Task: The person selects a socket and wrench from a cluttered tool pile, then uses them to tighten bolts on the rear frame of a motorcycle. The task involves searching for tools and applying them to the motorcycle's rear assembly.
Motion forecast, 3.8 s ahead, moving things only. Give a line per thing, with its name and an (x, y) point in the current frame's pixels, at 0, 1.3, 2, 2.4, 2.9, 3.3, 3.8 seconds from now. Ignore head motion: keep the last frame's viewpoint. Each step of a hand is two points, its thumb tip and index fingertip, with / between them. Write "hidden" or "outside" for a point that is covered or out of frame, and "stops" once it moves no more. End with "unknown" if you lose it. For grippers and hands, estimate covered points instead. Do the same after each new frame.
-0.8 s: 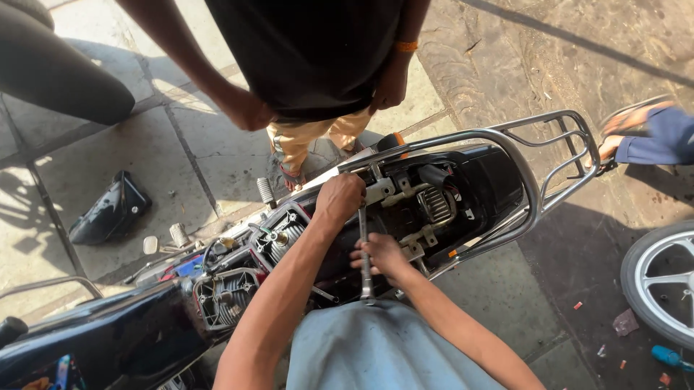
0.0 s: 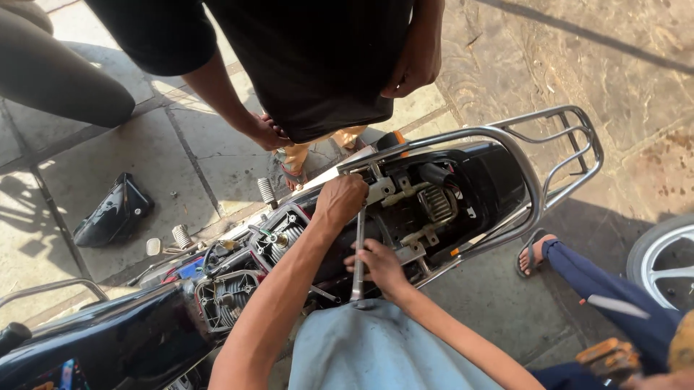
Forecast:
long metal socket wrench: (359, 251) (400, 213) (400, 214) (393, 221) (399, 218) (379, 246) (343, 247)
right hand: (366, 250)/(358, 249) (390, 222)/(388, 219) (390, 236)/(388, 234) (395, 222)/(393, 232) (392, 229)/(391, 229) (378, 240)/(371, 242) (352, 235)/(344, 237)

